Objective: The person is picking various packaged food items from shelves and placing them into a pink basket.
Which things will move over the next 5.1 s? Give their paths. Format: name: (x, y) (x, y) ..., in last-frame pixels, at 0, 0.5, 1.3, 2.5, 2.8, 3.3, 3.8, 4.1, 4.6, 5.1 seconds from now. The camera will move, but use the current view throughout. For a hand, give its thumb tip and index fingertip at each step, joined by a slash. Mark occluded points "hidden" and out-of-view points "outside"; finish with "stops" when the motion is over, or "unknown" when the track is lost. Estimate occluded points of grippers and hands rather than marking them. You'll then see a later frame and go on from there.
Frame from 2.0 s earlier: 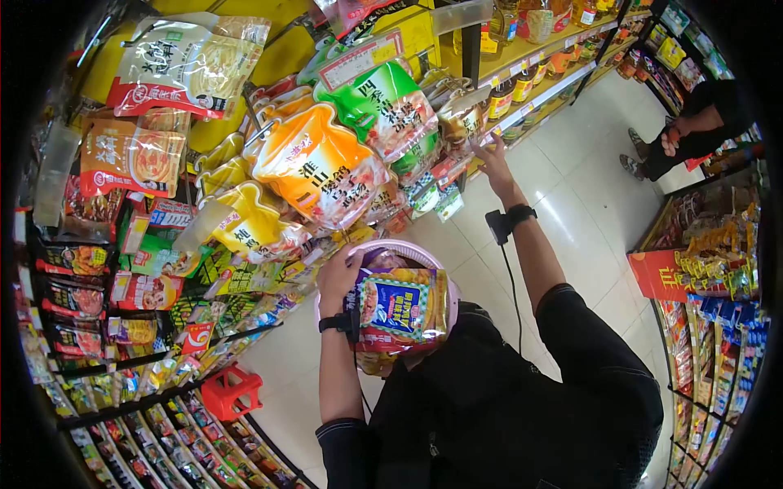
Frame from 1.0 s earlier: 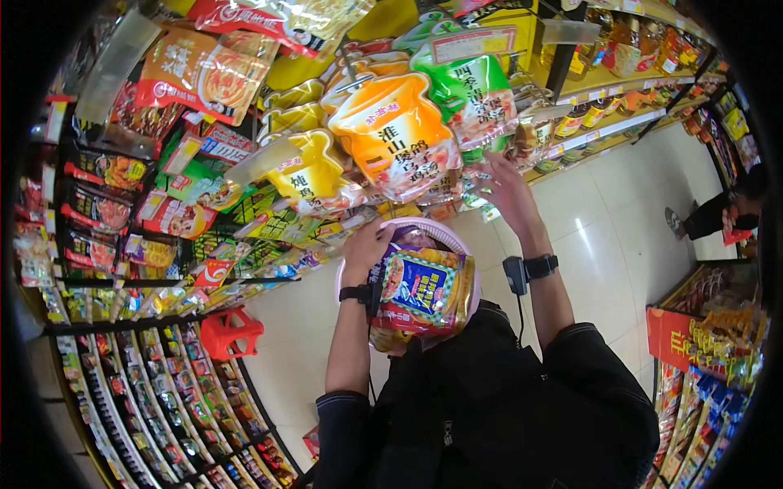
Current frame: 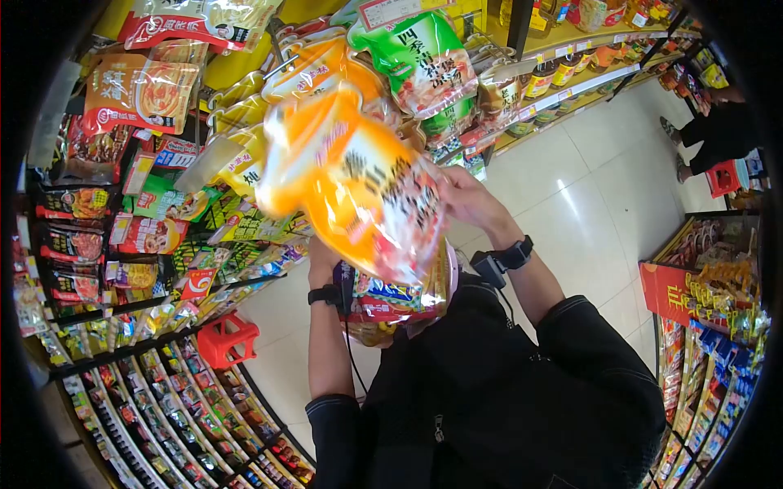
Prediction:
pink plastic basket: (401, 279) (392, 269) (408, 266) (400, 267) (401, 266) (392, 269) (373, 285) (353, 299) (330, 324) (319, 330)
orange soup mix pouch: (358, 186) (399, 257) (394, 267) (375, 264) (381, 264) (381, 267) (367, 275) (354, 287) (336, 313) (325, 319)
blue checker-edged seasoning packet: (387, 289) (392, 307) (391, 316) hidden hidden hidden (364, 326) (342, 337) (320, 356) (313, 361)
left hand: (342, 230)/(338, 226) (351, 214)/(338, 207) (381, 225)/(366, 206) (380, 222)/(369, 204) (383, 221)/(371, 203) (363, 230)/(348, 219) (338, 246)/(325, 233) (319, 261)/(308, 244) (302, 289)/(293, 272) (287, 298)/(279, 284)
right hand: (442, 184)/(418, 185) (418, 229)/(413, 221) (418, 219)/(407, 206) (430, 227)/(419, 218) (433, 224)/(417, 211) (417, 226)/(401, 217) (393, 239)/(375, 227) (371, 254)/(363, 242) (353, 290)/(345, 278) (338, 295)/(330, 283)

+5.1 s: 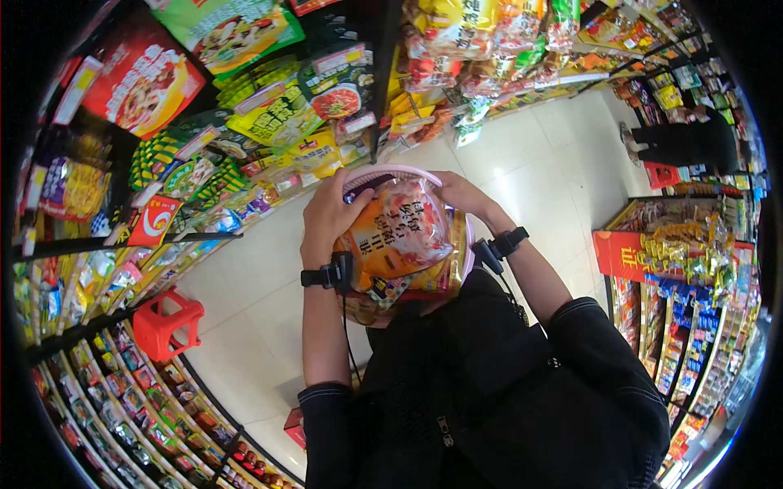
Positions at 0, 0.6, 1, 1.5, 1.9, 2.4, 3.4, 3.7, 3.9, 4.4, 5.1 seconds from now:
pink plastic basket: (400, 240) (378, 237) (426, 209) (482, 198) (452, 211) (386, 243) (214, 339) (179, 340) (159, 326) (143, 309) (141, 322)
orange soup mix pouch: (394, 232) (368, 230) (421, 198) (478, 191) (448, 202) (382, 231) (204, 335) (171, 338) (152, 321) (139, 298) (137, 314)
blue checker-edged seasoning packet: (387, 289) (367, 297) (414, 254) (473, 241) (445, 255) (384, 284) (229, 369) (190, 364) (167, 360) (146, 334) (147, 345)
left hand: (370, 188)/(348, 175) (337, 193)/(313, 181) (408, 154)/(381, 138) (468, 139)/(444, 134) (412, 157)/(404, 153) (341, 205)/(325, 189) (171, 337)/(172, 336) (149, 337)/(149, 335) (134, 316)/(132, 311) (117, 283)/(116, 269) (117, 297)/(116, 286)
right hand: (430, 193)/(413, 182) (395, 180)/(382, 171) (446, 159)/(433, 150) (498, 162)/(485, 147) (475, 170)/(459, 157) (409, 190)/(395, 177) (195, 294)/(191, 288) (162, 299)/(161, 297) (149, 283)/(144, 276) unknown

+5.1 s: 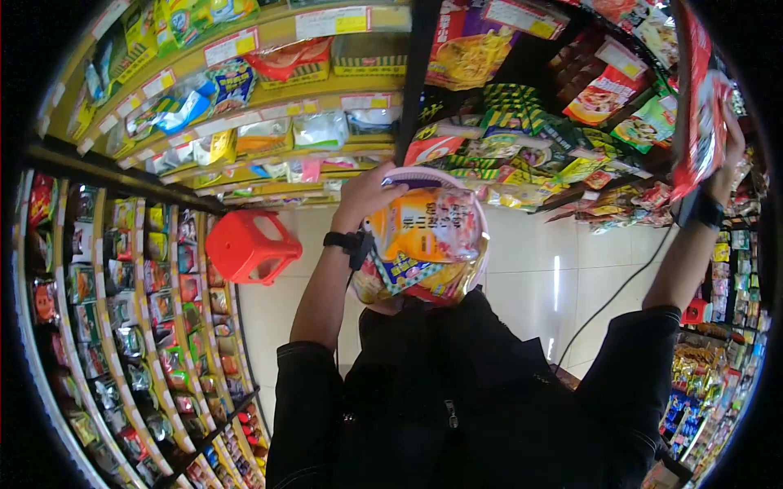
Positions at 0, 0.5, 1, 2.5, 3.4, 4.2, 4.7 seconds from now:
pink plastic basket: (423, 237) (410, 242) (411, 237) (481, 276) (627, 281) (667, 267) (665, 274)
orange soup mix pouch: (425, 225) (440, 222) (458, 218) (572, 302) (690, 297) (714, 216) (708, 216)
red and black tomato hot pot base packet: (697, 110) (435, 232) (413, 238) (469, 281) (627, 278) (664, 268) (660, 279)
blue checker-edged seasoning packet: (405, 268) (386, 263) (362, 254) hidden hidden hidden hidden
purple and yellow seasoning bag: hidden hidden hidden (507, 293) hidden (672, 277) (670, 278)
left hand: (407, 186)/(394, 173) (396, 166)/(396, 177) (391, 187)/(395, 168) (482, 245)/(494, 211) (641, 268)/(645, 258) (669, 250)/(664, 230) (666, 258)/(660, 234)
right hand: (700, 96)/(689, 81) (464, 258)/(469, 248) (442, 255)/(456, 251) (585, 309)/(582, 289) (692, 300)/(690, 293) (721, 206)/(717, 201) (719, 203)/(715, 198)

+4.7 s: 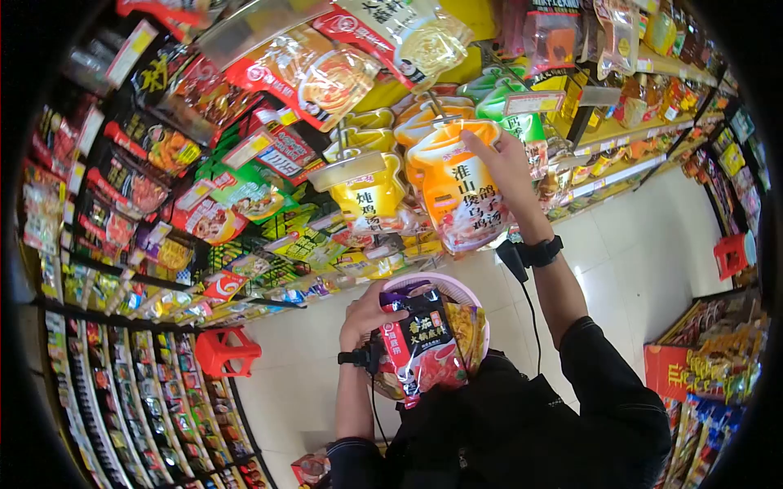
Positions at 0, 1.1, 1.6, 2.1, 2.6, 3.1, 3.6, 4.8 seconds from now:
pink plastic basket: (431, 334) (394, 347) (356, 360) (326, 382) (282, 389) (233, 354) (218, 331) (194, 340)
orange soup mix pouch: (459, 185) (457, 173) (421, 193) (421, 193) (421, 193) hidden hidden hidden
red and black tomato hot pot base packet: (422, 344) (388, 357) (354, 371) (312, 390) (220, 333) (107, 262) (95, 248) hidden
blue checker-edged seasoning packet: hidden hidden hidden (305, 386) (276, 394) (229, 364) (214, 337) (192, 344)
purple and yellow seasoning bag: (464, 333) (426, 343) (392, 375) (331, 380) (289, 382) (238, 347) (222, 326) (197, 339)
left hand: (405, 313)/(389, 280) (367, 328)/(354, 295) (340, 340)/(330, 314) (289, 351)/(292, 341) (257, 375)/(248, 364) (213, 351)/(206, 342) (201, 321)/(195, 309) (179, 316)/(184, 314)
right hand: (466, 132)/(463, 129) (469, 127)/(490, 120) (358, 345)/(366, 320) (314, 360)/(318, 365) (195, 291)/(199, 288) (88, 238)/(96, 227) (72, 230)/(81, 220) (180, 323)/(183, 314)

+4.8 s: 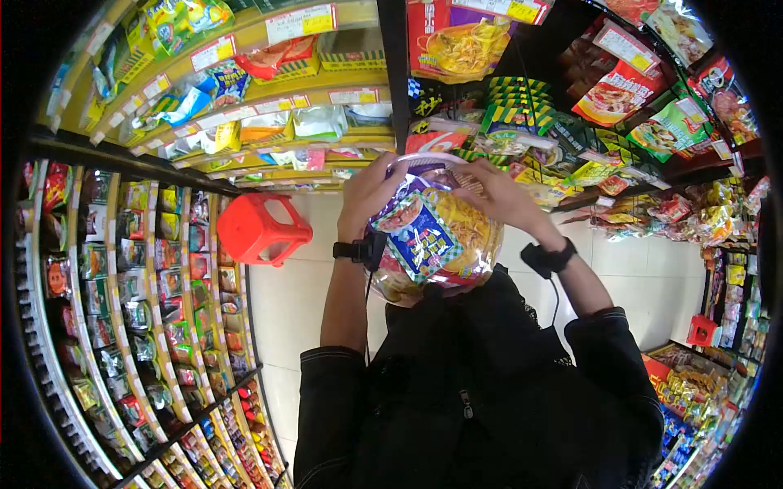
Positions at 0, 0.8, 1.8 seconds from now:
pink plastic basket: (434, 227) (426, 233) (264, 253)
blue checker-edged seasoning packet: (417, 233) (465, 189) (247, 237)
purple and yellow seasoning bag: (453, 227) (429, 240) (272, 268)
left hand: (406, 164)/(397, 161) (381, 168)/(378, 172) (238, 242)/(228, 222)
right hand: (461, 188)/(460, 168) (484, 188)/(478, 172) (256, 231)/(249, 213)

